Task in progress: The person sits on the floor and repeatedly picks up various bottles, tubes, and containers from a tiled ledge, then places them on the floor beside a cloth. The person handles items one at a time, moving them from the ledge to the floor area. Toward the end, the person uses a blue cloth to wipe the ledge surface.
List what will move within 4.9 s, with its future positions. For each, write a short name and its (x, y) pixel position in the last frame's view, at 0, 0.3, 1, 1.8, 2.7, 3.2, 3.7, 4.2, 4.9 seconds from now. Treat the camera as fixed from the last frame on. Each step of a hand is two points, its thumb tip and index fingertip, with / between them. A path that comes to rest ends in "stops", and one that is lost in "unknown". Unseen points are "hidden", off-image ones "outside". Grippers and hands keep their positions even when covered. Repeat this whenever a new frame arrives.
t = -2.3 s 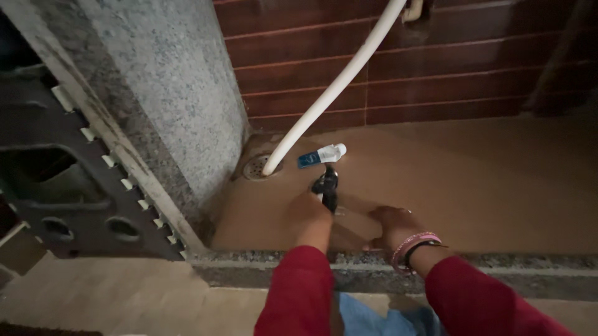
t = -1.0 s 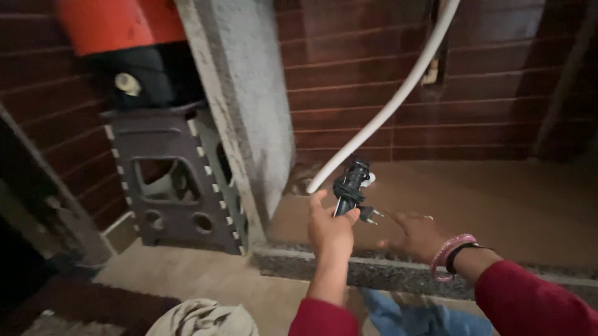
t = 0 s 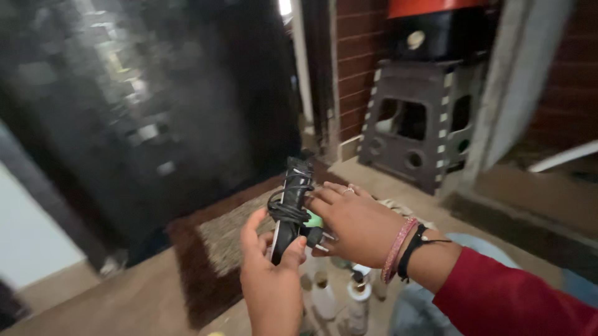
black hair trimmer with wrapped cord: (291, 210) (225, 261) (199, 327) outside hidden hidden hidden hidden hidden
left hand: (302, 240)/(263, 207) (239, 292)/(195, 261) outside/(174, 332) outside (285, 275)/(259, 245) (556, 203)/(548, 174) outside outside/(591, 205) (590, 210)/(581, 201)
right hand: (316, 251)/(303, 200) (265, 297)/(241, 245) outside/(222, 295) outside (333, 248)/(322, 195) (558, 211)/(559, 168) outside outside outside

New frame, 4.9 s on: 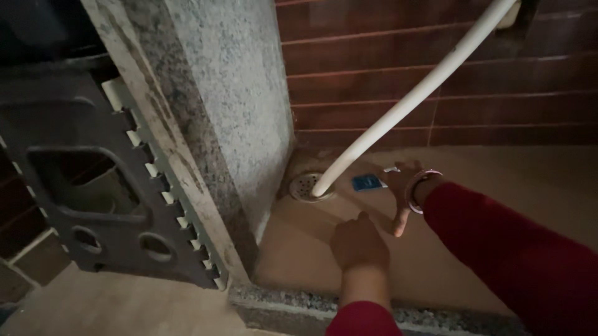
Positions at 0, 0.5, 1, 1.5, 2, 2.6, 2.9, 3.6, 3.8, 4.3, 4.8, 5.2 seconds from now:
blue and white tube: (377, 180) (390, 210) (362, 257) outside outside hidden hidden hidden hidden hidden hidden hidden
blue cloth: outside outside outside outside outside outside outside outside outside outside outside (394, 283)
left hand: (375, 238)/(364, 225) (377, 246)/(367, 229) (332, 253)/(326, 246) outside outside outside outside outside outside outside outside/(514, 303) (392, 280)/(378, 249)
right hand: (401, 239)/(375, 173) (392, 237)/(392, 206) (380, 285)/(375, 257) outside outside outside outside outside outside outside outside/(515, 317) (532, 296)/(520, 264)

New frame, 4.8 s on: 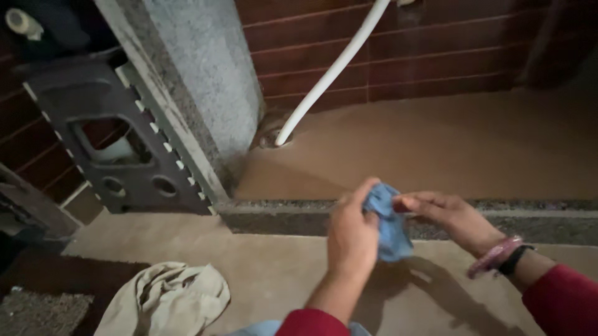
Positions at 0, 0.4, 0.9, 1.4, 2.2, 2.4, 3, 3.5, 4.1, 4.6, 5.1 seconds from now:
blue cloth: (389, 222) (328, 185) (356, 152) (411, 155) (414, 128) (348, 130) (370, 110) (440, 110) (356, 119) (456, 140) (442, 156)
left hand: (369, 210)/(371, 176) (333, 195)/(324, 178) (333, 179)/(334, 155) (390, 181)/(403, 167) (388, 152)/(400, 143) (336, 149)/(331, 139) (352, 132)/(352, 123) (441, 126)/(445, 122) (346, 140)/(344, 140) (425, 149)/(429, 148) (430, 179)/(422, 173)
right hand: (411, 198)/(399, 199) (407, 184)/(409, 169) (405, 198)/(418, 178) (405, 196)/(412, 165) (416, 175)/(418, 143) (420, 180)/(416, 139) (414, 181)/(414, 145) (419, 184)/(428, 154) (445, 174)/(441, 140) (512, 182)/(507, 138) (521, 176)/(523, 146)

